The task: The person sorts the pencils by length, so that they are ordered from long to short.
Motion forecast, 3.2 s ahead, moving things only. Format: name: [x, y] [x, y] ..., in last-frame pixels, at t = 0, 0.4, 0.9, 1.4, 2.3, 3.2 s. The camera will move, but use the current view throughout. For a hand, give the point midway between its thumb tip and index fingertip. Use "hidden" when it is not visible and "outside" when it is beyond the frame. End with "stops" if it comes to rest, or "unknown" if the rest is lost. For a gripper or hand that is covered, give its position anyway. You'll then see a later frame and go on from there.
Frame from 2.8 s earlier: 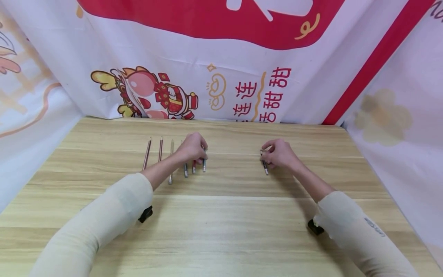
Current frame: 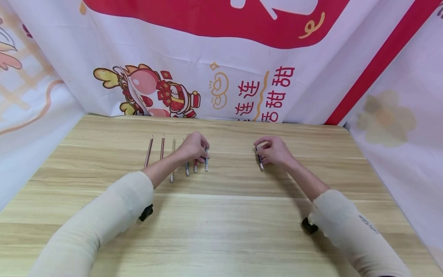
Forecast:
short dark pencil: [259, 158] [255, 158] [248, 157] [241, 157] [227, 157] [217, 157]
right hand: [252, 148] [249, 147] [242, 146] [234, 147] [221, 149] [211, 149]

